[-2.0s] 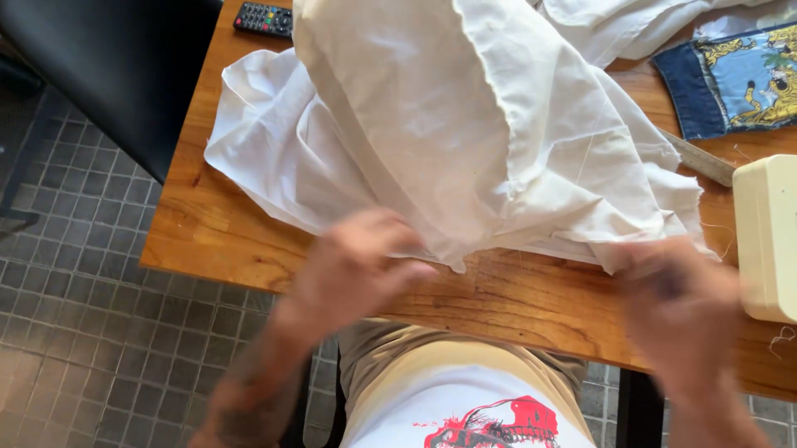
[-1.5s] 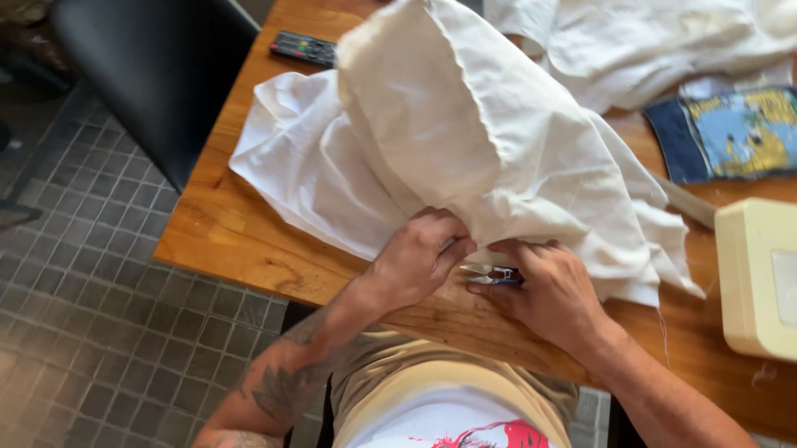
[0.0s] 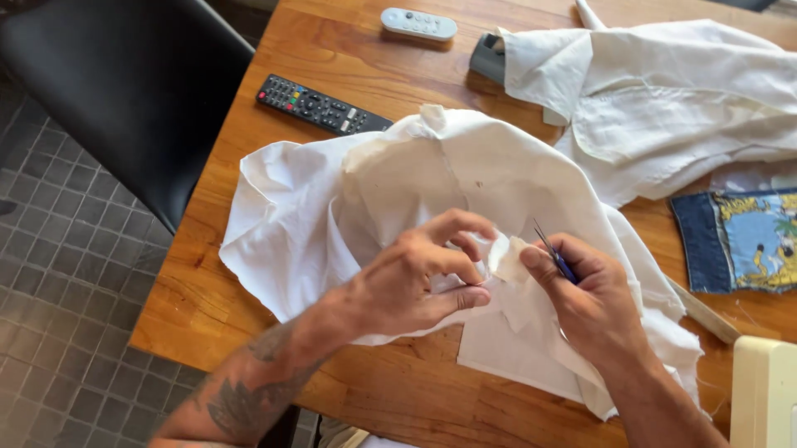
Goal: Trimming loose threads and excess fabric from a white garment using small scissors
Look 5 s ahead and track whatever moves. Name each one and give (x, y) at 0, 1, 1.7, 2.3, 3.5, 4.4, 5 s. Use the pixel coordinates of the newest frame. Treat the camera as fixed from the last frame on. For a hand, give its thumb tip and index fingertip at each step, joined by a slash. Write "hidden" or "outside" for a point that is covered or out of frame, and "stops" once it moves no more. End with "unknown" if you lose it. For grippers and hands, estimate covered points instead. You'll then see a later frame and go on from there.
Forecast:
white garment: (461, 218) (470, 220) (473, 218) (487, 225) (494, 227) (496, 231) (503, 231)
small blue thread snips: (557, 258) (554, 317) (520, 316) (493, 303) (495, 303) (568, 276) (575, 273)
left hand: (491, 298)/(477, 295) (487, 288)/(464, 289) (480, 285)/(465, 283) (487, 289)/(468, 285) (487, 292)/(464, 287) (482, 297)/(464, 297) (493, 311)/(465, 314)
right hand: (527, 251)/(533, 278) (541, 325)/(532, 306) (507, 317)/(510, 331) (487, 304)/(504, 333) (488, 299)/(507, 336) (534, 259)/(534, 265) (546, 256)/(547, 260)

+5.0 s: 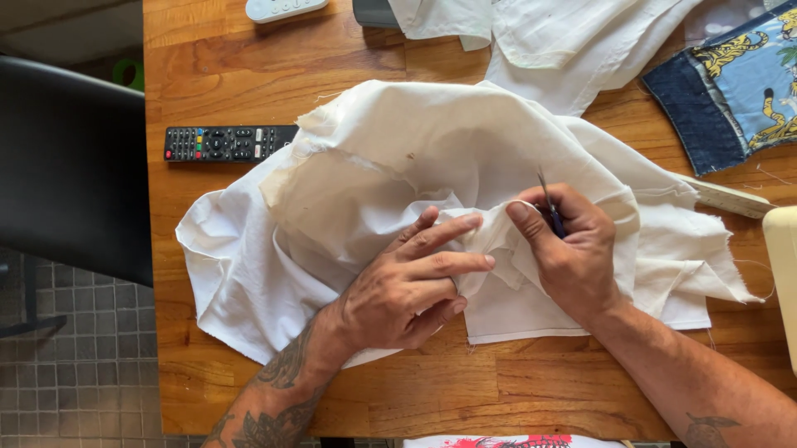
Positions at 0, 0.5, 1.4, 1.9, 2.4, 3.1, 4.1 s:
white garment: (455, 199) (445, 201) (438, 194) stops
small blue thread snips: (552, 212) (551, 220) (497, 266) stops
left hand: (465, 296)/(442, 304) (456, 291)/(434, 297) (459, 270)/(441, 276) (460, 269)/(444, 272) (462, 274)/(444, 282) stops
right hand: (514, 205)/(517, 208) (519, 225)/(524, 217) (482, 269)/(495, 283) (479, 263)/(505, 287) stops

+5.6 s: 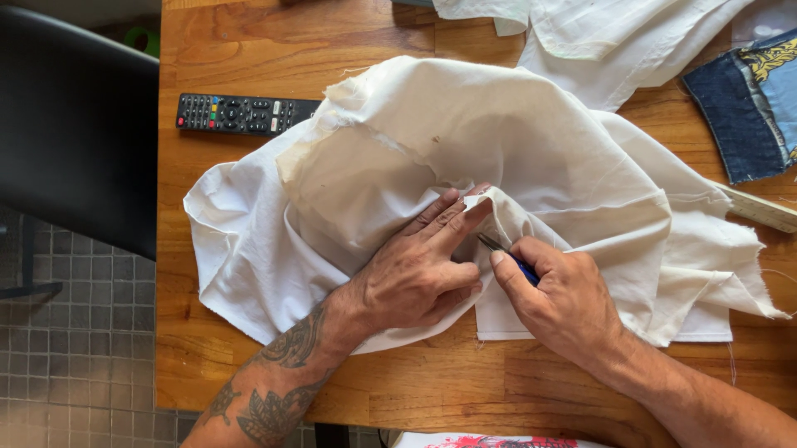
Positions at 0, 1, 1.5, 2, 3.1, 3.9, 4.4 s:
white garment: (463, 182) (461, 182) (454, 184) (441, 200) (410, 180) (379, 171) (399, 160)
small blue thread snips: (513, 261) (516, 257) (548, 236) (538, 211) (512, 153) (399, 122) (415, 197)
left hand: (482, 276)/(460, 279) (470, 279)/(455, 282) (477, 292)/(457, 303) (464, 292)/(450, 300) (464, 286)/(448, 281) (360, 218)/(353, 227) (366, 222)/(351, 232)
right hand: (498, 257)/(528, 287) (502, 254)/(536, 286) (502, 244)/(535, 208) (503, 210)/(506, 208) (486, 155)/(481, 163) (402, 138)/(394, 143) (398, 207)/(415, 205)

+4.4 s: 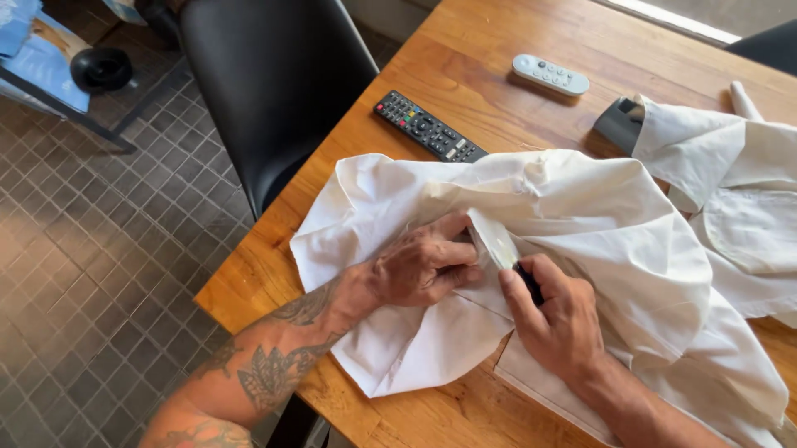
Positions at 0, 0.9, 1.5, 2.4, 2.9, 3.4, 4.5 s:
white garment: (542, 243) (525, 226) (539, 235) (538, 248) stops
small blue thread snips: (524, 279) (593, 167) (488, 269) (491, 277) stops
right hand: (506, 276)/(516, 284) (578, 178)/(553, 176) (496, 278)/(494, 302) (490, 282)/(502, 308) (488, 283)/(507, 311) stops

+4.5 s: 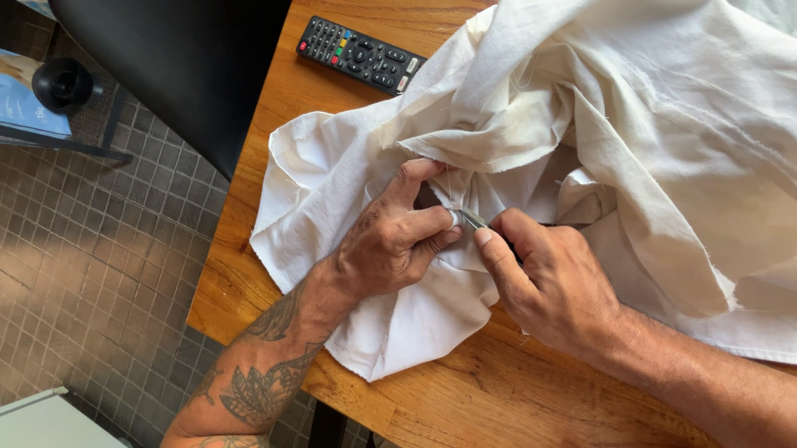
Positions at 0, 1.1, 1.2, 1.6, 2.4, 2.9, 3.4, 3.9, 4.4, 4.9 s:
white garment: (536, 180) (535, 170) (535, 167) (548, 151) (539, 156) (502, 164) (504, 167) (528, 158) (533, 160) (537, 156)
small blue thread snips: (484, 228) (517, 215) (516, 205) (532, 178) (540, 189) (505, 180) (495, 198) (497, 201) stops
left hand: (456, 226)/(450, 228) (456, 236)/(446, 234) (462, 242)/(465, 232) (469, 249)/(461, 242) (489, 275)/(471, 269) (452, 220)/(444, 230) (451, 214)/(447, 219) (464, 226)/(446, 231) stops
right hand: (483, 235)/(516, 262) (481, 227)/(502, 227) (471, 222)/(494, 220) (506, 185)/(521, 206) (510, 183)/(513, 193) (516, 198)/(513, 205) (503, 215)/(513, 234) (504, 208)/(505, 221) (500, 212)/(506, 229) (503, 209)/(512, 230)

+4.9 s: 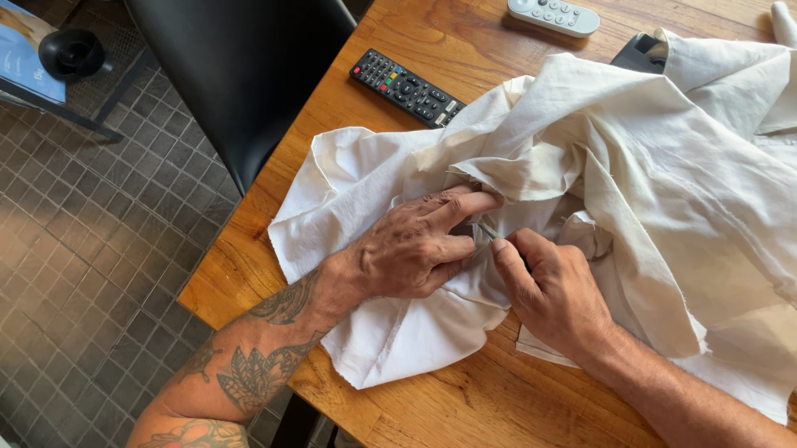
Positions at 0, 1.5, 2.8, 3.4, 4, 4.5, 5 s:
small blue thread snips: (498, 239) (493, 239) (514, 252) (521, 253) (508, 264) (509, 288) (506, 247)
left hand: (478, 253)/(459, 254) (475, 263)/(461, 261) (477, 220)/(489, 205) (492, 244)/(488, 233) (465, 208)/(485, 190) (464, 222)/(476, 180) (468, 228)/(469, 170)
right hand: (506, 243)/(509, 264) (504, 244)/(508, 269) (493, 256)/(506, 259) (499, 254)/(513, 257) (496, 271)/(509, 255) (488, 281)/(503, 267) (492, 255)/(502, 245)

